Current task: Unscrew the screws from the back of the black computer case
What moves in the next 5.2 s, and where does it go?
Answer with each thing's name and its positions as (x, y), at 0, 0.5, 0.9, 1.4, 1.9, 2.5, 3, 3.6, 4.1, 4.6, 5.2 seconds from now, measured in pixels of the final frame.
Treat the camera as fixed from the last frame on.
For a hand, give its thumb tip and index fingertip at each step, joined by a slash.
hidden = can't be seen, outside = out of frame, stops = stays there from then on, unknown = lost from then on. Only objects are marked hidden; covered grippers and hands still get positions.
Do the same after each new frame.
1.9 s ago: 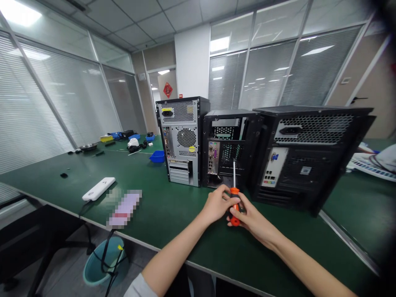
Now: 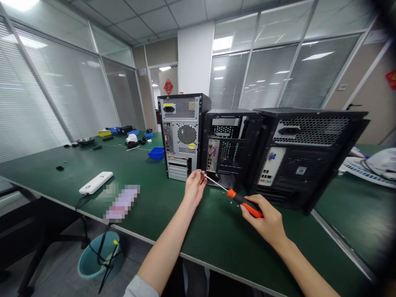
orange and black screwdriver: (235, 196) (237, 195) (237, 194) (243, 186) (242, 155) (223, 127) (223, 124) (220, 123) (197, 123) (189, 122) (195, 121)
small silver screw: (204, 174) (203, 172) (205, 173) (206, 172) (201, 148) (201, 112) (202, 112) (201, 111) hidden hidden hidden
left hand: (200, 170)/(199, 172) (202, 171)/(200, 170) (203, 171)/(202, 171) (205, 171)/(203, 171) (196, 159)/(195, 156) (197, 178)/(202, 162) (196, 179)/(201, 163) (196, 178)/(201, 163) (200, 177)/(204, 175) (199, 177)/(201, 177) unknown
right hand: (244, 205)/(244, 201) (245, 199)/(245, 200) (246, 198)/(246, 199) (260, 189)/(259, 186) (257, 159)/(266, 153) (226, 141)/(230, 131) (225, 138)/(230, 127) (220, 134)/(222, 124) (195, 134)/(186, 133) (190, 128)/(181, 125) (193, 129)/(189, 129)

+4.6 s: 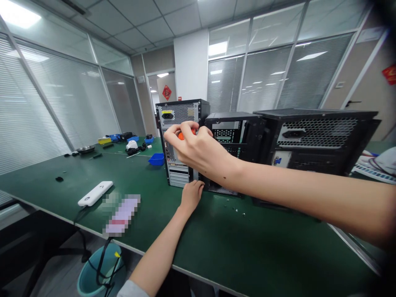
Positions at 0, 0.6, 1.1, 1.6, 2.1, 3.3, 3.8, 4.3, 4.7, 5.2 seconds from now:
orange and black screwdriver: (188, 133) (195, 131) (200, 135) (198, 131) (190, 129) (195, 128) (196, 131) hidden hidden hidden
right hand: (190, 139)/(180, 135) (193, 140)/(188, 139) (200, 147)/(199, 146) (194, 140)/(195, 137) (181, 139)/(179, 135) (186, 138)/(188, 136) (190, 137)/(189, 137) (195, 139)/(190, 139) (197, 136)/(195, 136) (197, 137)/(199, 135)

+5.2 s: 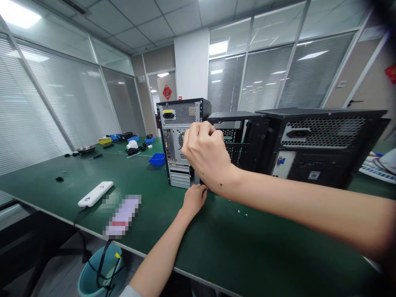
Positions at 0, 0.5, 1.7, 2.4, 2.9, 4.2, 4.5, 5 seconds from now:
right hand: (200, 137)/(202, 135) (202, 137)/(199, 133) (201, 137)/(200, 137) (197, 138)/(185, 132) (194, 135)/(187, 129) (205, 137)/(204, 136) (205, 137)/(208, 136) (196, 127)/(200, 133)

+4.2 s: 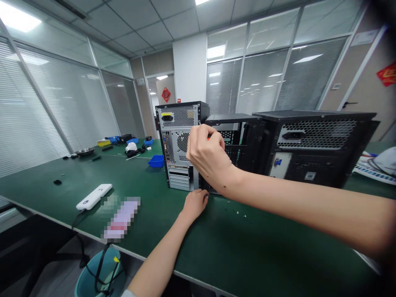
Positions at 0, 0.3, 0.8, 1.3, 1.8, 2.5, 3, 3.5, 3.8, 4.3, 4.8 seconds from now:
orange and black screwdriver: hidden (201, 126) hidden hidden hidden hidden (196, 119) (200, 125) hidden hidden hidden
right hand: (202, 140)/(202, 138) (203, 140)/(205, 139) (194, 131)/(197, 136) (189, 128)/(193, 134) (191, 131)/(193, 132) (187, 133)/(185, 126) (182, 133)/(181, 126) (187, 131)/(190, 127) (191, 130)/(194, 130) (190, 130)/(190, 123) (187, 138)/(186, 136)

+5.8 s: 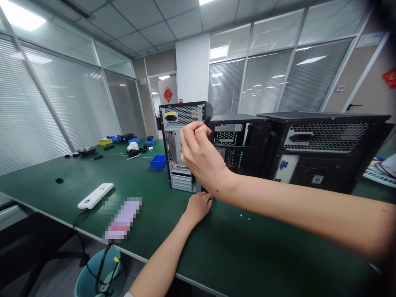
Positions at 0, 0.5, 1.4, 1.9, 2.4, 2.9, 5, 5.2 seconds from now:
left hand: (211, 199)/(212, 195) (210, 201)/(211, 198) (210, 202)/(212, 201) (210, 202)/(210, 201) (210, 202)/(210, 201) (210, 201)/(210, 201) (206, 189)/(197, 175) (205, 189)/(198, 177)
right hand: (192, 146)/(184, 135) (198, 140)/(196, 133) (202, 134)/(204, 133) (202, 139)/(202, 135) (201, 145)/(193, 137) (202, 144)/(195, 138) (196, 135)/(202, 136) (194, 129)/(197, 133)

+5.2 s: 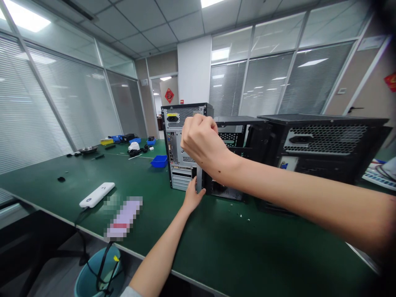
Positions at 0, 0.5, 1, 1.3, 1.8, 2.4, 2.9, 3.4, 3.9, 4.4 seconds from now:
right hand: (196, 130)/(199, 133) (197, 129)/(202, 133) (210, 138)/(208, 145) (209, 138)/(205, 146) (212, 140)/(205, 138) (198, 141)/(198, 132) (200, 139)/(190, 133) (199, 135)/(193, 133) (200, 133)/(200, 132) (207, 135)/(209, 136)

